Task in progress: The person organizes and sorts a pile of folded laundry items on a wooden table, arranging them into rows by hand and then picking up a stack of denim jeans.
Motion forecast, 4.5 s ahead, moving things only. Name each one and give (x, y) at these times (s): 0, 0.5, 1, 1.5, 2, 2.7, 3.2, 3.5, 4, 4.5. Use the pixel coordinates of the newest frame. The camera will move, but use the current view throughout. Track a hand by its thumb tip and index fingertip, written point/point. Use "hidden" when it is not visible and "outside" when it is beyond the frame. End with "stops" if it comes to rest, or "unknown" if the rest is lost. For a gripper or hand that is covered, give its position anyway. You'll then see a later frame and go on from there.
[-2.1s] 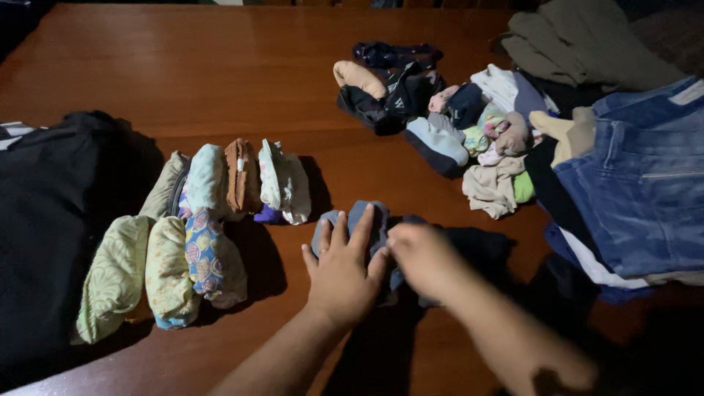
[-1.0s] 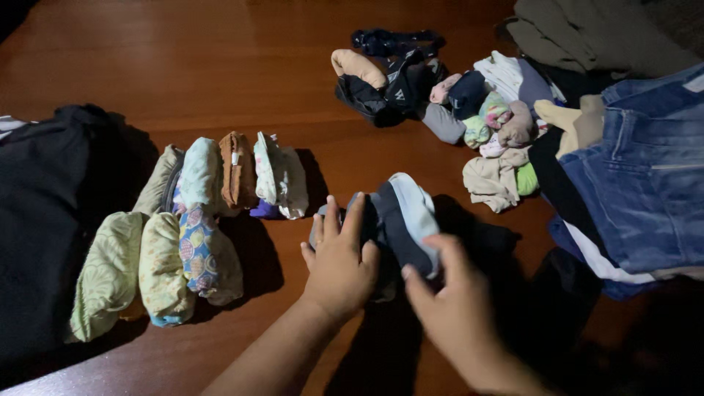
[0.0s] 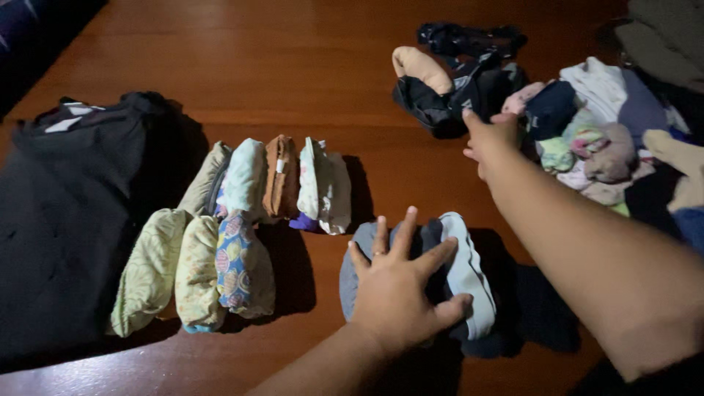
black socks with white lettering: (473, 93) (478, 102) (431, 228) (364, 248) (370, 233) (378, 240) stops
black and charcoal folded socks: (427, 108) (427, 108) (427, 108) (427, 108) (427, 109) (471, 153) (461, 305) (462, 285) (482, 296) (482, 296)
left hand: (465, 309)/(452, 244) (460, 305)/(453, 241) (406, 227)/(394, 193) (387, 269)/(350, 210) (439, 324)/(399, 228) (434, 318)/(399, 227) (406, 283)/(386, 215) (418, 291)/(399, 231) (449, 300)/(419, 221) (448, 309)/(410, 226)
right hand: (466, 119)/(487, 119) (482, 123)/(488, 128) (449, 270)/(450, 265) (439, 258)/(448, 229) (434, 133)/(438, 109) (470, 172)/(489, 159) (437, 320)/(453, 287) (424, 292)/(427, 236) (501, 173)/(506, 156) (502, 168)/(498, 160)

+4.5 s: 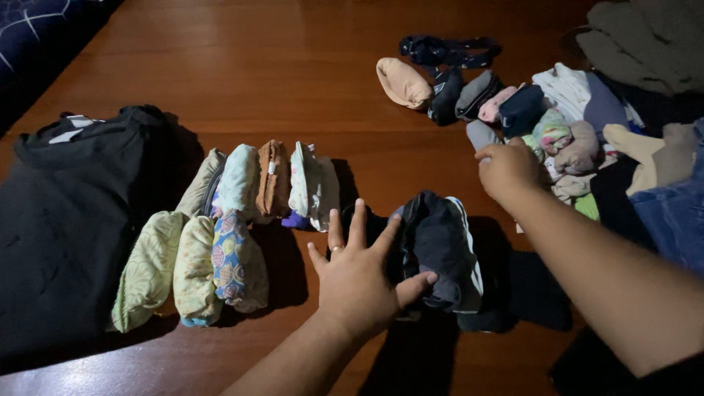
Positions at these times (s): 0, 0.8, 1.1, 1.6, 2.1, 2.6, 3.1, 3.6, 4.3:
light gray sock roll: (485, 140) (377, 232) (383, 229) (389, 223) stops
navy sock roll: (521, 109) (521, 109) (521, 109) (528, 101) (512, 97) (325, 212) (303, 251) (334, 263) (319, 273)
left hand: (433, 285)/(398, 213) (368, 237)/(362, 214) (414, 238)/(380, 187) (436, 261)/(398, 198) (432, 260)/(397, 198) (310, 193)/(347, 195) (301, 232)/(324, 244) (319, 253)/(329, 248) (425, 242)/(375, 184)
right hand: (482, 162)/(478, 155) (383, 275)/(379, 252) (473, 173)/(471, 164) (510, 135)/(504, 119) (522, 120)/(513, 116) (361, 277)/(343, 269) (364, 294)/(355, 247) (374, 287)/(371, 233) (456, 191)/(461, 165)

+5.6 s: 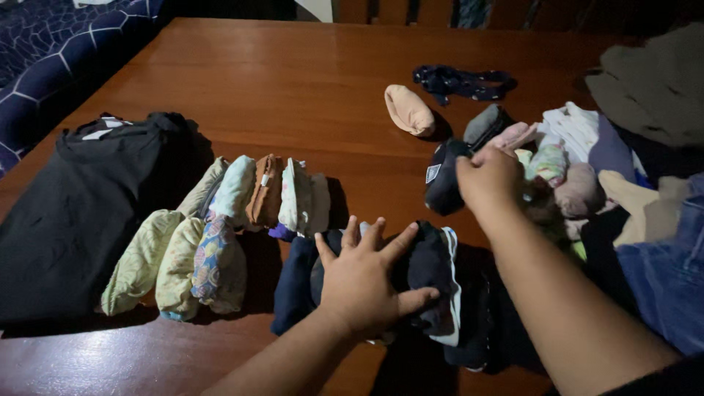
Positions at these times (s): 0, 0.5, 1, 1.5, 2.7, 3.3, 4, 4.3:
dark slate sock roll with logo: (445, 176) (459, 181) (440, 206) (388, 244) (382, 260) stops
cream folded underwear: (502, 252) (502, 252) (502, 252) (502, 252) (434, 200) (353, 239) (221, 205) (219, 201)
left hand: (435, 302)/(415, 226) (434, 304)/(417, 224) (435, 300)/(411, 229) (345, 264)/(334, 222) (383, 226)/(380, 181) (357, 231)/(376, 210) (238, 189)/(259, 173) (208, 183)/(251, 181)
right hand: (460, 160)/(473, 166) (459, 188)/(465, 177) (447, 220)/(456, 201) (383, 278)/(403, 228) (483, 189)/(466, 169) (380, 198)/(364, 176) (274, 180)/(276, 180) (266, 180)/(270, 175)

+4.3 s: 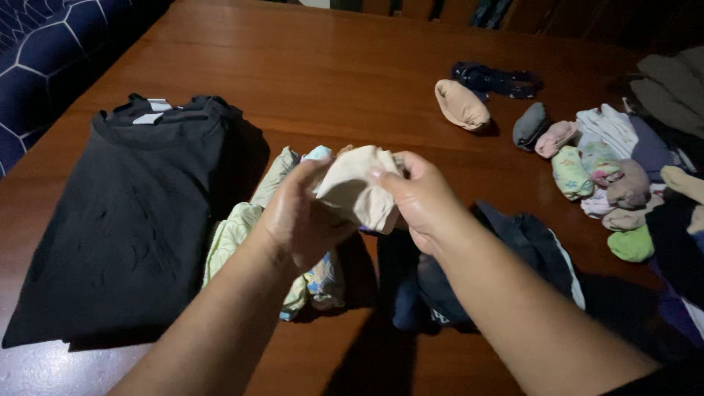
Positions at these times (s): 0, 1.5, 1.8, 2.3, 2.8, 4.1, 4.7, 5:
cream folded underwear: (360, 188) (164, 213) (165, 212) (144, 213) stops
lime green cloth roll: (630, 244) (630, 244) (630, 244) (625, 241) (620, 239) (270, 228) (269, 229) (275, 229)
left hand: (327, 170)/(358, 170) (144, 186)/(147, 167) (150, 196)/(164, 166) (167, 181)/(171, 143) (350, 246)/(357, 219) (300, 248)/(251, 200) (299, 257)/(244, 198) (302, 261)/(249, 201)
right hand: (375, 170)/(372, 165) (382, 231)/(371, 230) (389, 231)/(378, 230) (575, 190)/(565, 189) (585, 249)/(603, 240) (457, 243)/(442, 223) (611, 198)/(621, 177) (608, 198)/(625, 174)

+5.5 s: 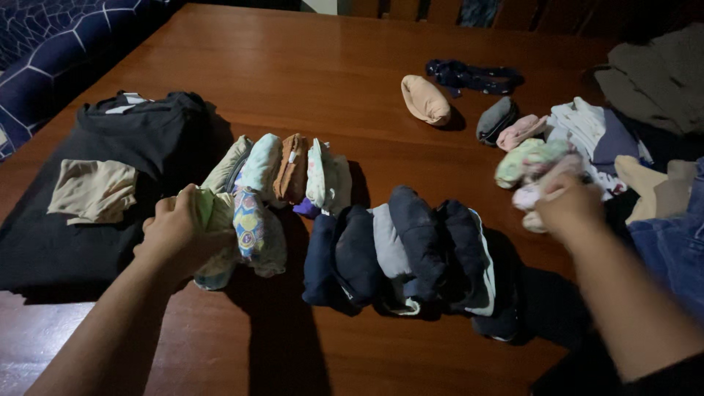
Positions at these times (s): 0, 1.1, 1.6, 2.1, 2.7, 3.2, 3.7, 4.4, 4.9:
lime green cloth roll: (204, 207) (208, 213) (211, 213) (210, 212) (207, 213) (212, 211) (185, 224) stops
dusty pink printed cloth roll: (563, 176) (512, 119) (407, 163) (402, 167) stops
green and pink floral roll: (543, 160) (499, 164) (442, 191) (442, 191) (442, 191) (442, 191) (442, 191) (464, 189) (322, 185)
pale green printed roll: (517, 164) (424, 185) stops
gray Carter sock roll: (496, 120) (496, 120) (496, 120) (450, 137) (420, 149) stops
peach cloth roll: (426, 100) (426, 100) (426, 100) (426, 100) (426, 109) (393, 127) (350, 225) (378, 225) (359, 245)
beige cloth roll: (536, 221) (519, 234) stops
pale pink and white roll: (529, 196) (474, 211) stops
left hand: (237, 238)/(191, 185) (236, 246)/(194, 192) (240, 245)/(196, 192) (235, 244)/(195, 190) (235, 247)/(195, 193) (240, 241)/(197, 188) (277, 218)/(260, 176) (399, 276)/(394, 216) (318, 226)/(279, 159)
right hand: (541, 205)/(549, 192) (497, 147)/(507, 129) (413, 172)/(402, 158) (454, 143)/(460, 121) (432, 127)/(431, 127) (411, 147)/(408, 129) (350, 279)/(346, 259) (482, 193)/(475, 174) (347, 173)/(333, 155)

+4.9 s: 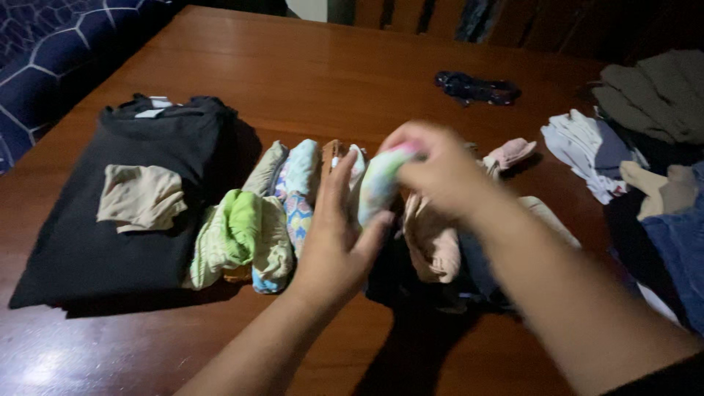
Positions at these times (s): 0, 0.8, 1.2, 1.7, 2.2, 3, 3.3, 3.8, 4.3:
green and pink floral roll: (384, 179) (268, 224) (273, 221) (275, 222) (282, 231) (293, 246) stops
beige cloth roll: (550, 222) (550, 222) (531, 235) (475, 164) (260, 221) (261, 226) (268, 213) (266, 216) (263, 217)
pale pink and white roll: (496, 209) (496, 209) (496, 209) (496, 209) (496, 209) (494, 206) (497, 206) (367, 168) (320, 243)
left hand: (380, 219)/(348, 154) (278, 246)/(266, 205) (281, 250)/(274, 202) (284, 248)/(275, 204) (224, 241)/(224, 214) (271, 223)/(270, 199) (285, 244)/(285, 224) (283, 247)/(285, 221) (283, 247)/(283, 219)
right hand: (398, 170)/(383, 153) (272, 269)/(292, 221) (512, 183)/(512, 158) (474, 169)/(491, 132) (268, 216)/(272, 180) (479, 213)/(490, 194) (497, 209)/(496, 205) (387, 183)/(377, 159) (337, 249)/(332, 240)

